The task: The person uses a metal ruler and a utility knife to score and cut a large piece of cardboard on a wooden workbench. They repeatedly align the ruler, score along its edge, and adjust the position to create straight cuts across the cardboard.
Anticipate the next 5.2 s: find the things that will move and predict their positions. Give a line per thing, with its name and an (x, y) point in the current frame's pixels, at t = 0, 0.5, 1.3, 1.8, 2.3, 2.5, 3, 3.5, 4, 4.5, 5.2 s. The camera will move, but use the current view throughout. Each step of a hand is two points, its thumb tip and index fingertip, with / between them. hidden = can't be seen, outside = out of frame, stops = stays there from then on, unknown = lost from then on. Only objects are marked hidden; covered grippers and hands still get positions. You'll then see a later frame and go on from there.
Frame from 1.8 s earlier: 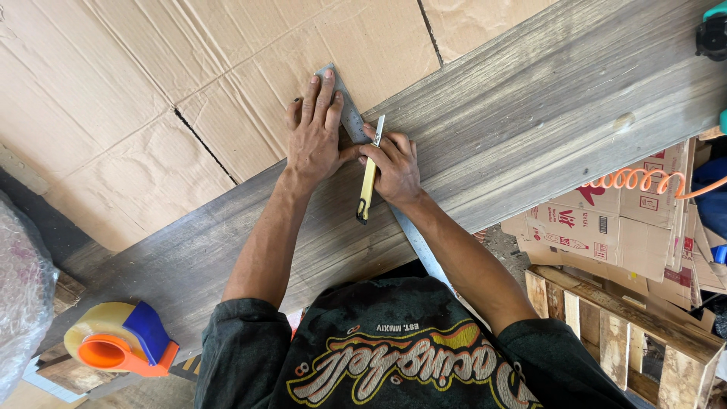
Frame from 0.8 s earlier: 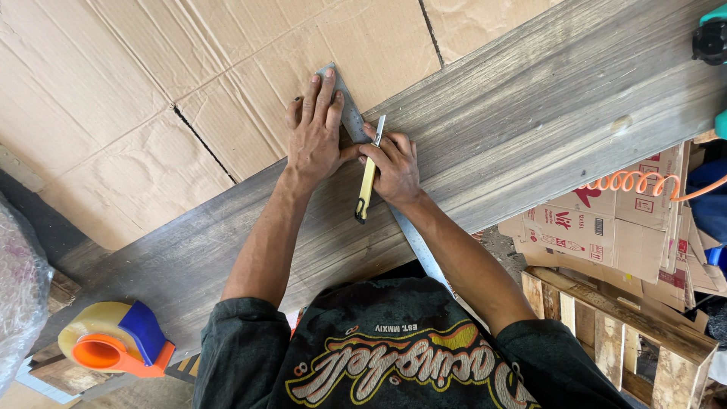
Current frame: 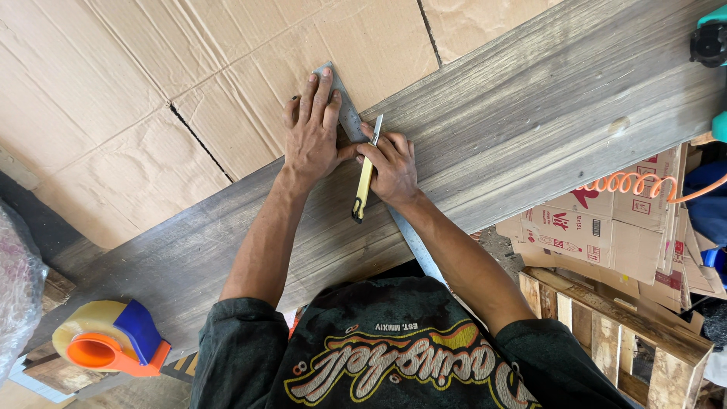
long metal ruler: (404, 225) (404, 224) (404, 224) (403, 224) (404, 223) (401, 218) (388, 202) (385, 197) (388, 199) stops
yellow utility knife: (367, 172) (367, 170) (366, 171) (366, 171) (375, 163) (381, 148) (393, 144) (375, 112) (363, 113) (362, 114) (366, 123)
left hand: (372, 150)/(336, 94) (372, 149)/(337, 94) (371, 145)/(336, 95) (372, 147)/(336, 95) (361, 146)/(336, 93) (357, 150)/(333, 96) (361, 152)/(333, 93) (362, 153)/(335, 98) (361, 153)/(334, 100) (346, 138)/(337, 99) (362, 153)/(335, 99)
right hand: (359, 153)/(359, 150) (359, 154)/(359, 149) (359, 153)/(359, 149) (359, 154)/(358, 150) (360, 152)/(361, 135) (390, 159)/(369, 125) (375, 118)/(379, 99) (358, 96)/(362, 86) (348, 95)/(353, 87) (344, 96)/(350, 88) (348, 103)/(353, 99)

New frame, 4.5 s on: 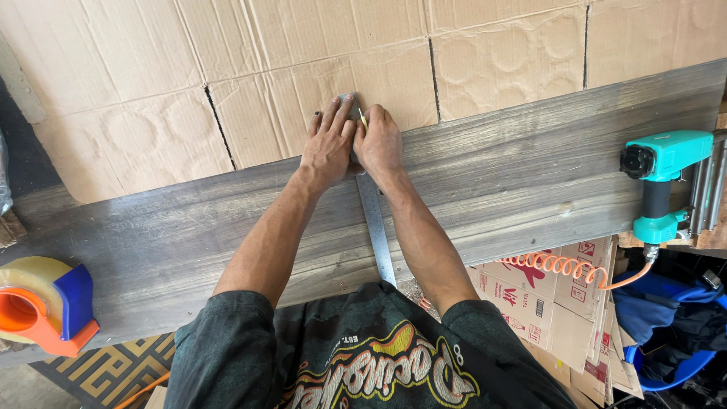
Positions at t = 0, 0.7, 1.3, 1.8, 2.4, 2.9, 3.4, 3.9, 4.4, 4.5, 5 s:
long metal ruler: (375, 222) (375, 224) (375, 225) (375, 227) (376, 225) (375, 225) (368, 230) (374, 232) (483, 266) (481, 236) (463, 144)
yellow utility knife: (370, 142) (372, 150) (375, 165) (380, 177) (383, 189) (383, 182) (367, 183) (364, 177) (342, 161) (339, 153) (315, 135)
left hand: (352, 158)/(354, 123) (360, 176)/(350, 124) (355, 165)/(351, 122) (357, 167)/(350, 123) (359, 169)/(349, 121) (358, 174)/(350, 119) (339, 192)/(332, 120) (340, 191)/(317, 123) (310, 174)/(273, 129) (301, 167)/(264, 129) (275, 163)/(243, 146)
right hand: (359, 124)/(366, 118) (361, 129)/(367, 127) (363, 141)/(369, 141) (368, 152)/(374, 154) (372, 165)/(377, 167) (376, 164)/(378, 163) (345, 166)/(356, 177) (339, 159)/(349, 174) (303, 150)/(314, 156) (296, 145)/(309, 147) (267, 146)/(287, 142)

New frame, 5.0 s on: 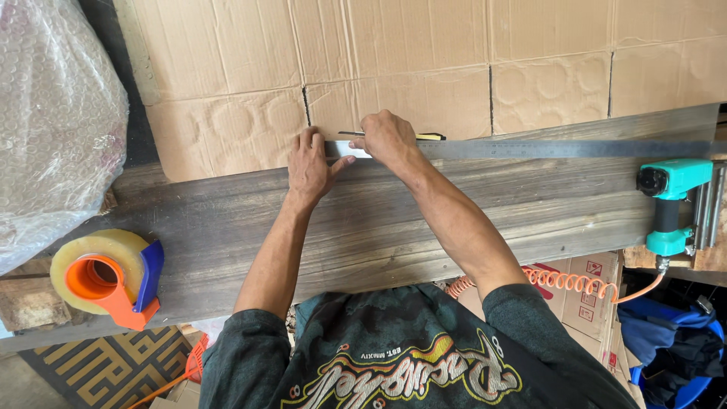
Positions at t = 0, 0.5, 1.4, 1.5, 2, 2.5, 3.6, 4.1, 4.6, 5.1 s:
long metal ruler: (528, 149) (500, 111) (485, 107) (479, 107) (464, 118) (462, 122) (458, 119) stops
yellow utility knife: (395, 135) (379, 125) (377, 120) (371, 120) (355, 135) (365, 142) (367, 137) (367, 137) (368, 136) (342, 141)
large flattened cardboard sheet: (418, 66) (418, 66) (415, 61) (422, 59) (442, 59) stops
left hand: (352, 159)/(323, 143) (307, 147)/(258, 126) (256, 148)/(177, 139) (272, 157)/(193, 147) (305, 169)/(243, 161) (312, 179)/(274, 167) (287, 165)/(254, 153) stops
right hand: (353, 142)/(368, 140) (335, 138)/(351, 133) (335, 128)/(346, 122) (330, 130)/(341, 122) (319, 150)/(325, 142) (322, 166)/(326, 147) (326, 159)/(331, 144) (327, 159)/(330, 145) (328, 160)/(331, 145) (307, 165)/(304, 153)

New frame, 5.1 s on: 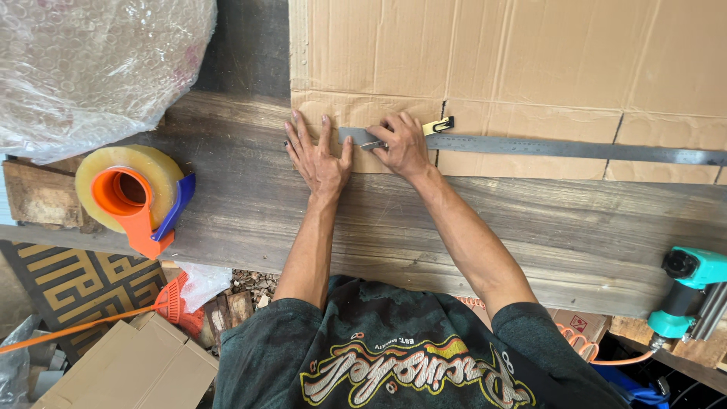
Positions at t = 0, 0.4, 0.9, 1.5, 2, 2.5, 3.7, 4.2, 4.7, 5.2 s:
long metal ruler: (538, 148) (530, 142) (534, 141) (600, 134) (609, 150) (602, 153) stops
yellow utility knife: (411, 133) (404, 132) (405, 134) (557, 174) (620, 179) (612, 176) stops
left hand: (351, 140)/(328, 118) (351, 138)/(329, 116) (352, 138)/(329, 117) (487, 156)/(486, 135) (545, 160)/(551, 142) (543, 159)/(544, 145) stops
right hand: (368, 145)/(369, 132) (364, 145)/(362, 131) (361, 137)/(364, 127) (523, 156)/(535, 140) (592, 160)/(597, 148) (583, 161)/(585, 149) stops

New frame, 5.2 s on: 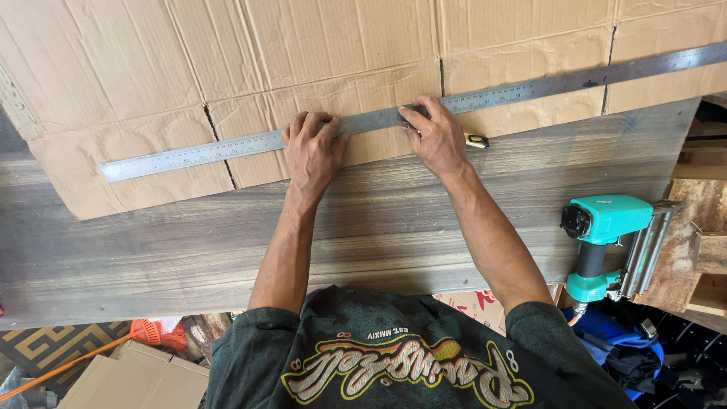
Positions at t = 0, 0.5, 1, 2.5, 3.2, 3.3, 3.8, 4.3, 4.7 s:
long metal ruler: (416, 111) (412, 114) (349, 136) (278, 136) stops
yellow utility knife: (446, 134) (402, 143) (250, 165) (177, 164) (166, 156) (166, 155) (156, 149) (160, 148) (165, 146)
left hand: (346, 136)/(338, 122) (314, 148)/(291, 132) (175, 179)/(147, 172) (149, 185)/(130, 177) (188, 203)/(136, 170) (189, 202)/(136, 169) (194, 210)/(140, 171) (200, 212)/(138, 171) (201, 217)/(137, 170)
right hand: (403, 127)/(401, 112) (357, 143)/(357, 123) (210, 179)/(194, 156) (156, 179)/(137, 161) (138, 163)/(147, 161) (138, 162)/(147, 160) (129, 158)/(138, 160) (134, 158)/(139, 161) (139, 156)/(145, 158)

